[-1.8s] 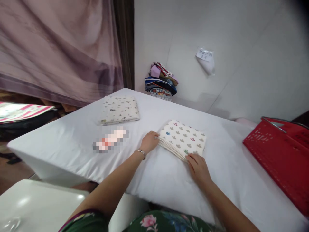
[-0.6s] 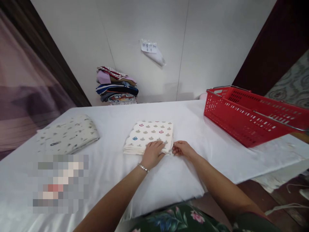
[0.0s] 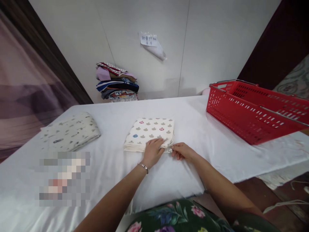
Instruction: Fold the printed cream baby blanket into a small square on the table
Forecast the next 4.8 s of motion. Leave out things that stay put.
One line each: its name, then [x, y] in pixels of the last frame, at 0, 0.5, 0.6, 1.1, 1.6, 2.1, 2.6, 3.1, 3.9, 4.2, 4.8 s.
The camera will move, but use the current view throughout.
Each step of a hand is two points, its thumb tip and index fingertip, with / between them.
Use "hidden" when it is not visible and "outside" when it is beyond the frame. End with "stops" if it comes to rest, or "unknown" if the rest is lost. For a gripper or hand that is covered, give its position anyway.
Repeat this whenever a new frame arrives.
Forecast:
left hand: [163, 147]/[166, 141] [166, 150]/[165, 141] [167, 152]/[167, 143] [165, 145]/[164, 142] [166, 147]/[165, 145] [167, 149]/[166, 145] [165, 146]/[164, 142] [161, 143]/[161, 134] [165, 144]/[161, 150] [165, 148]/[164, 150] [164, 145]/[165, 147]

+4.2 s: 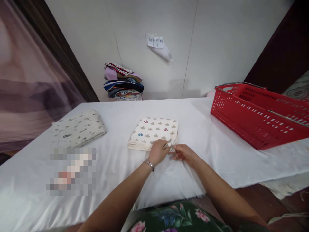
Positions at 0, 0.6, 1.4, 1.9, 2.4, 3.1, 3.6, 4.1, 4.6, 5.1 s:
left hand: [168, 147]/[168, 149] [167, 145]/[168, 146] [171, 151]/[169, 149] [140, 146]/[139, 142] [131, 148]/[133, 142] [131, 146]/[131, 144] [145, 141]/[143, 134] [143, 141]/[142, 134] [140, 132]/[137, 134] [140, 127]/[139, 133]
right hand: [173, 146]/[171, 150] [172, 148]/[172, 149] [172, 149]/[171, 152] [172, 149]/[172, 152] [170, 148]/[172, 151] [169, 150]/[172, 154] [166, 138]/[168, 136] [166, 130]/[170, 124] [172, 128]/[181, 123] [172, 120]/[177, 115]

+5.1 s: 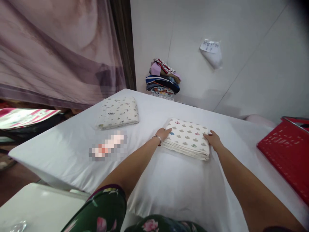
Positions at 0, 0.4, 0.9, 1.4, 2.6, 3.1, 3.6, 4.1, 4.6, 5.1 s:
cream baby blanket with crown print: [187, 138] [185, 137] [186, 137] [186, 138] [183, 141] [179, 141] [180, 136] [182, 134] stops
left hand: [171, 128]/[167, 133] [164, 135]/[166, 137] [165, 143]/[165, 136] [166, 143]/[165, 135] [168, 141]/[167, 137] [167, 142]/[167, 138] [167, 143]/[165, 137] [166, 142]/[164, 135] [167, 141]/[163, 134] [174, 145]/[176, 141]
right hand: [205, 134]/[211, 129] [191, 134]/[189, 131] [165, 145]/[167, 134] [173, 146]/[167, 137] [172, 125]/[172, 124] unknown

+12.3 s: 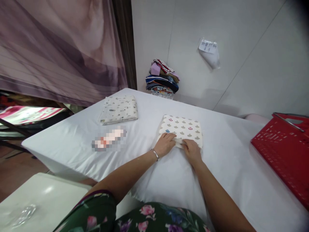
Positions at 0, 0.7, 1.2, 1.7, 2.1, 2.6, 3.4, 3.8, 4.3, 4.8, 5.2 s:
left hand: [175, 143]/[174, 145] [176, 142]/[175, 142] [175, 147]/[178, 138] [175, 143]/[176, 139] [175, 144]/[176, 139] [175, 143]/[176, 141] [175, 143]/[173, 146] [174, 143]/[173, 145] [166, 153]/[167, 153] [160, 140]/[158, 141] [159, 141]/[157, 135]
right hand: [184, 144]/[183, 141] [182, 145]/[182, 139] [183, 145]/[182, 140] [181, 147]/[181, 140] [183, 146]/[181, 140] [184, 145]/[182, 139] [182, 144]/[180, 140] [179, 149]/[179, 141] [182, 146]/[180, 140] stops

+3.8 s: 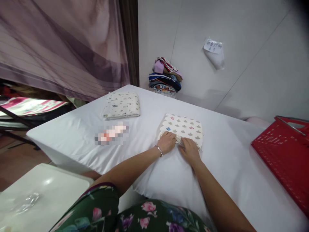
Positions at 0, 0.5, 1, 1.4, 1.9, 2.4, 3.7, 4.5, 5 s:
left hand: [175, 141]/[174, 143] [168, 150]/[168, 150] [161, 137]/[160, 138] [161, 138]/[159, 132] [159, 136]/[162, 135] [172, 138]/[173, 131] [172, 139]/[173, 132] [176, 131]/[173, 123] [170, 121]/[168, 118]
right hand: [180, 146]/[181, 139] [184, 144]/[182, 138] [184, 145]/[181, 139] [183, 145]/[180, 140] [182, 145]/[179, 141] [186, 147]/[183, 141] [198, 141]/[202, 136] [187, 129]/[190, 122] [186, 132]/[190, 127]

